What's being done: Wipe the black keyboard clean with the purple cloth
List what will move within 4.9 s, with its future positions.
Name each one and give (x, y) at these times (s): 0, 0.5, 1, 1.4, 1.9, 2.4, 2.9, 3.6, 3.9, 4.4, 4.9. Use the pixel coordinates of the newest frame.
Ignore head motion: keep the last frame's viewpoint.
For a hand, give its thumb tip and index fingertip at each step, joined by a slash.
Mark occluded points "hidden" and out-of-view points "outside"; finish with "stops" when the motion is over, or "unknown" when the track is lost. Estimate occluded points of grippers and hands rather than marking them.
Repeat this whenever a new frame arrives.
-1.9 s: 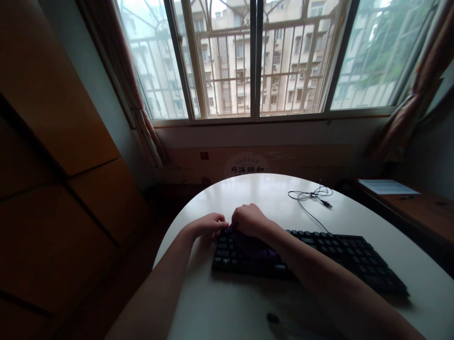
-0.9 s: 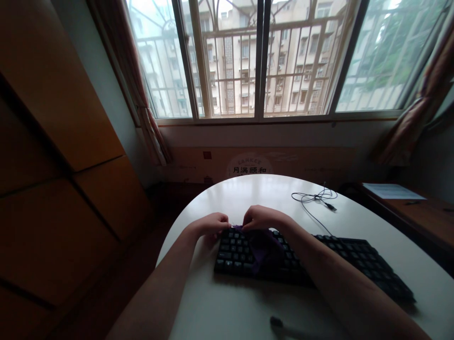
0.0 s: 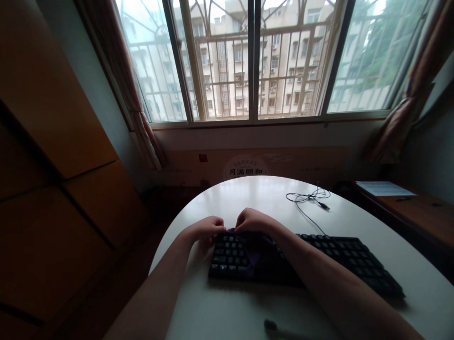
left hand: (226, 231)/(222, 233) (226, 231)/(222, 233) (226, 232)/(222, 233) (232, 228)/(226, 231) (234, 231)/(229, 232) stops

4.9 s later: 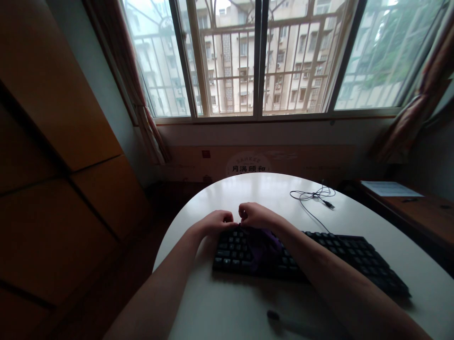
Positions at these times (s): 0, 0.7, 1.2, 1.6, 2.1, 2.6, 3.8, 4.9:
left hand: (238, 226)/(231, 227) (238, 227)/(231, 228) (237, 227)/(232, 228) (232, 229)/(233, 228) (231, 232)/(233, 230) (231, 232)/(232, 230) (231, 232)/(231, 229) (235, 211)/(230, 221)
right hand: (244, 225)/(241, 220) (241, 230)/(239, 223) (247, 226)/(241, 225) (243, 230)/(238, 225) (239, 230)/(235, 226) (235, 230)/(238, 228) (234, 230)/(237, 228) (270, 213)/(265, 210)

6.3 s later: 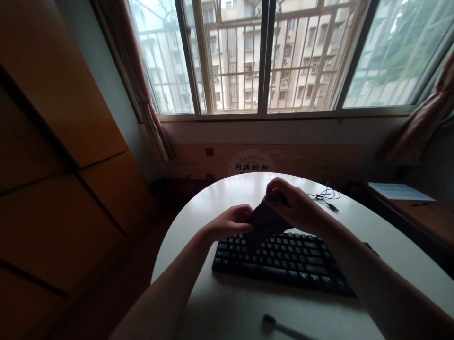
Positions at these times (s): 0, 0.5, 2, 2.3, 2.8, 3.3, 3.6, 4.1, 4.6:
purple cloth: (267, 221) (276, 229) (252, 239) stops
left hand: (255, 230)/(255, 222) (254, 216)/(254, 215) (238, 217)/(239, 219) stops
right hand: (269, 202)/(269, 198) (275, 215)/(274, 211) (248, 230)/(245, 229) (246, 230)/(244, 232) (251, 226)/(252, 231) (250, 229)/(246, 231) (249, 228)/(246, 232) (251, 234)/(244, 235) (251, 234)/(245, 237)

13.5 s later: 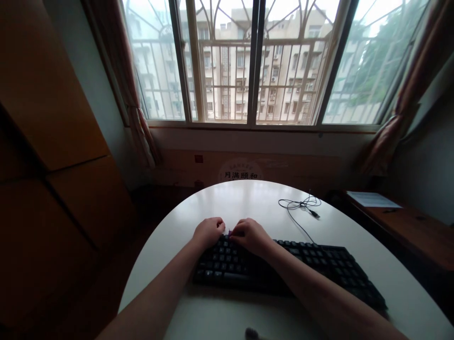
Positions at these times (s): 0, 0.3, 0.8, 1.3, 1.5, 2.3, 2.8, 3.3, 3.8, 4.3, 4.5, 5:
purple cloth: (235, 237) (236, 243) (235, 241) (266, 235) (275, 237) (264, 250) (263, 248) (260, 239) (259, 240) (253, 227) (265, 232) (279, 253)
left hand: (223, 226)/(223, 230) (222, 225)/(223, 230) (222, 225)/(223, 231) (224, 224)/(224, 229) (226, 225)/(227, 229) (228, 227)/(229, 230) (228, 227)/(229, 229) (236, 222)/(237, 223) (235, 218)/(233, 220) (231, 219)/(231, 220) (229, 218)/(231, 221) (229, 223)/(232, 226)
right hand: (231, 239)/(230, 238) (231, 239)/(230, 241) (231, 240)/(230, 243) (262, 189)/(261, 193) (255, 201)/(255, 206) (240, 235)/(239, 235) (241, 228)/(241, 231) (240, 220)/(240, 221) (240, 229)/(238, 220) (247, 202)/(247, 207) (248, 203)/(248, 207) (245, 224)/(243, 227)

